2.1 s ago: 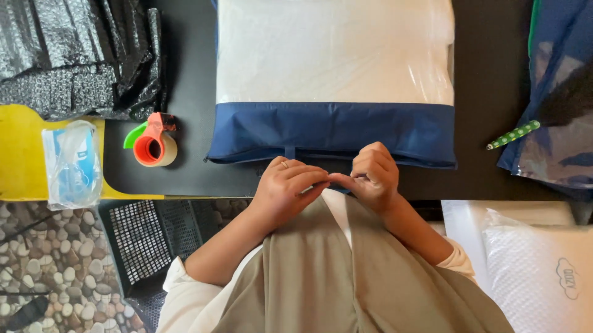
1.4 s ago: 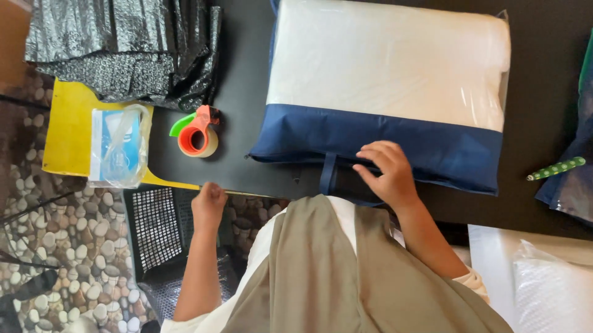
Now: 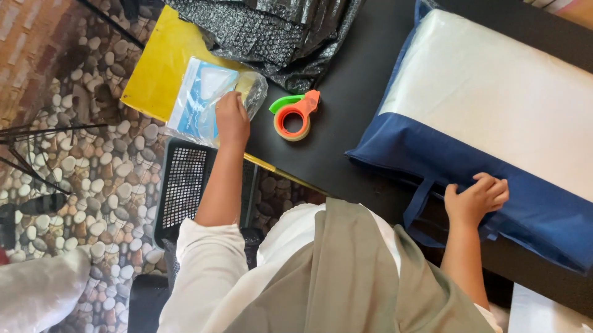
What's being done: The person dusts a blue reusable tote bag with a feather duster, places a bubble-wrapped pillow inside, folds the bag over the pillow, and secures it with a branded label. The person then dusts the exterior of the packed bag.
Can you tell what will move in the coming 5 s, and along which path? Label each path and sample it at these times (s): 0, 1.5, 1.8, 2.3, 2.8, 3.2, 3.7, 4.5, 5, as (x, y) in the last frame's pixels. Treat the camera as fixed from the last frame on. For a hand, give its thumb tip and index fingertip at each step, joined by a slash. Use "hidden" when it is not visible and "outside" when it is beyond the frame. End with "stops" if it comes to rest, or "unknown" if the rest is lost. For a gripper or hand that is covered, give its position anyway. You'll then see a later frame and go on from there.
blue tote bag with white pillow: (486, 139) (486, 139) (486, 139) (486, 139) (486, 140) (554, 150) (564, 160) (532, 153) (486, 143)
blue and white branded label card: hidden (258, 95) (336, 100) (512, 210) (519, 286) (453, 224) (486, 135) (512, 117) (515, 117)
clear plastic packet of labels: (213, 104) (228, 105) (233, 117) stops
left hand: (238, 99)/(241, 96) (250, 119)/(266, 112) (305, 128)/(333, 115) (449, 228)/(460, 225) (440, 191)/(446, 193) (509, 161)/(512, 168) (476, 244)/(475, 250) (412, 220)/(424, 211) (341, 159)/(339, 153)
right hand: (457, 188)/(478, 181) (443, 190)/(467, 183) (432, 192)/(448, 179) (509, 231)/(519, 227) (527, 295)/(532, 294) (470, 232)/(471, 218) (470, 187)/(483, 171) (477, 143)/(485, 125) (358, 191)/(363, 189)

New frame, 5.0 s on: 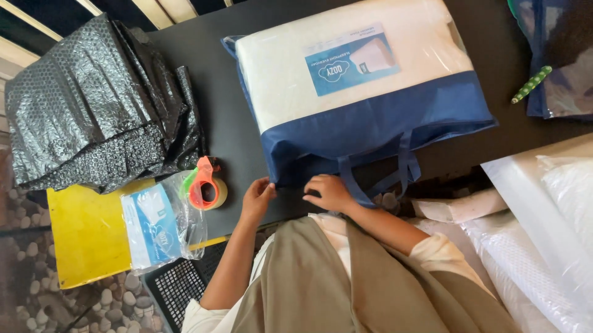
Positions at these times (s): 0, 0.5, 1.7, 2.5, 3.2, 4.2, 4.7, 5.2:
blue tote bag with white pillow: (361, 88) (362, 87) (355, 95) (344, 103) stops
feather duster with green handle: (567, 44) (567, 44) (567, 44) (567, 44) outside (309, 75) (291, 105) (286, 108)
left hand: (272, 184)/(270, 180) (274, 184)/(273, 181) (243, 174)/(240, 178) (246, 154)/(234, 155) (289, 144)/(249, 153) (306, 162)/(268, 140) stops
right hand: (302, 199)/(305, 193) (278, 188)/(284, 181) (414, 149)/(420, 150) (536, 91)/(547, 96) (468, 94)/(468, 87) (383, 95)/(375, 88) (374, 111)/(364, 105) (363, 110)/(355, 104)

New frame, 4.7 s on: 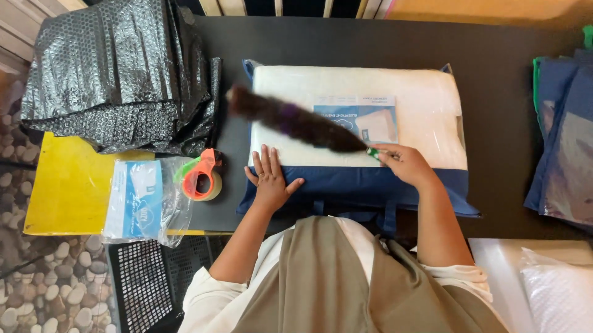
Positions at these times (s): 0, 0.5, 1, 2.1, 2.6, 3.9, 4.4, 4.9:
feather duster with green handle: (306, 125) (300, 126) (328, 158) (339, 152) (369, 139) (392, 155) (512, 132) (523, 129)
left hand: (304, 181)/(273, 151) (304, 181)/(273, 152) (306, 180)/(272, 155) (301, 179)/(269, 148) (299, 179)/(269, 149) (297, 178)/(268, 149) (293, 179)/(268, 148) (260, 174)/(243, 165)
right hand: (382, 155)/(375, 146) (373, 151)/(366, 143) (412, 176)/(403, 168) (417, 187)/(409, 177) (447, 198)/(436, 185) (463, 206)/(455, 198) (487, 186)/(492, 180) (517, 181)/(488, 180)

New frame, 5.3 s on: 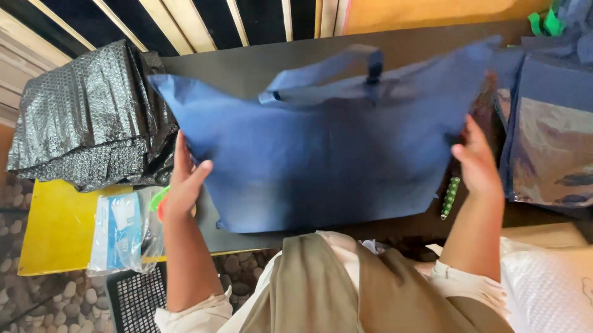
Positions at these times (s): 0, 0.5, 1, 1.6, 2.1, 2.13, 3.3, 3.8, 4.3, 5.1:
blue tote bag with white pillow: (324, 148) (313, 134) stops
feather duster with green handle: (454, 185) (454, 185) (395, 84) (286, 83) (293, 92) (290, 92) (361, 86) (363, 85) (370, 74) (386, 110)
left hand: (210, 163)/(179, 133) (248, 179)/(224, 162) (249, 177)/(214, 164) (250, 179)/(216, 165) (249, 179)/(216, 164) (249, 179)/(216, 165) (287, 176)/(254, 158) stops
right hand: (451, 149)/(464, 114) (456, 170)/(486, 169) (413, 158)/(412, 148) (344, 147)/(344, 134) (340, 150)/(339, 135) (337, 153)/(336, 139) (406, 146)/(401, 135) (412, 139)/(405, 127) (415, 128)/(411, 116) (467, 166)/(461, 153)

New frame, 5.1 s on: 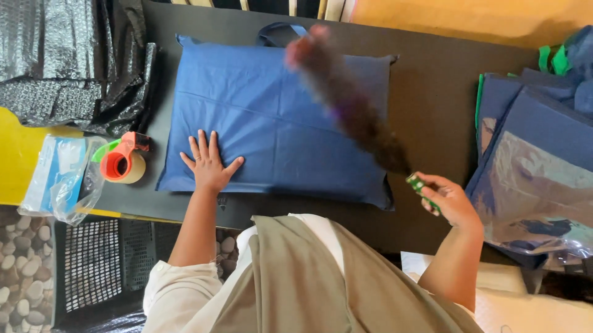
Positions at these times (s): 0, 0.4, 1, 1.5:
feather duster with green handle: (357, 113) (404, 96) (434, 100) (528, 157)
right hand: (424, 189)/(421, 175) (431, 171)/(434, 159) (451, 176)/(457, 163) (465, 207)/(490, 207)

